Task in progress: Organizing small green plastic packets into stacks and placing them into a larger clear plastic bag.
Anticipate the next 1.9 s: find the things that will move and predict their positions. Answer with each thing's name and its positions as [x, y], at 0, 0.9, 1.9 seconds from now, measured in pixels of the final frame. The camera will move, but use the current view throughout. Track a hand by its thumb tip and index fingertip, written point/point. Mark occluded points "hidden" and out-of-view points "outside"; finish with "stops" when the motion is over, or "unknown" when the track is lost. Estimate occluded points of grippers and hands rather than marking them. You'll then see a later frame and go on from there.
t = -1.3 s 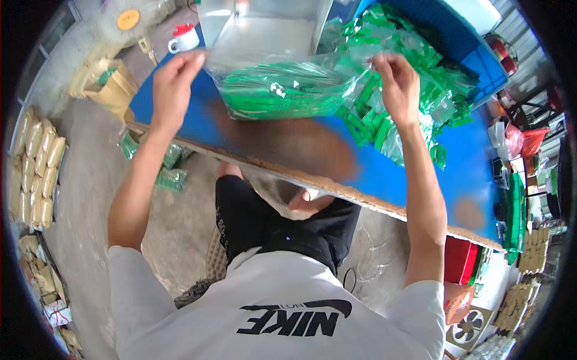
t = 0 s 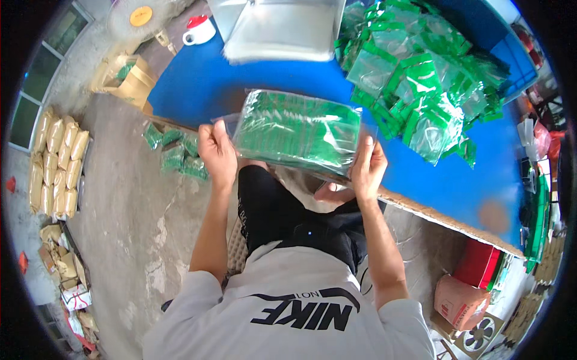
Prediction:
clear plastic bag filled with green packets: [298, 131] [288, 147] hidden
left hand: [217, 119]/[221, 136] [248, 137]/[222, 132] [196, 168]/[208, 170]
right hand: [366, 136]/[360, 152] [315, 120]/[361, 103] [394, 143]/[413, 119]

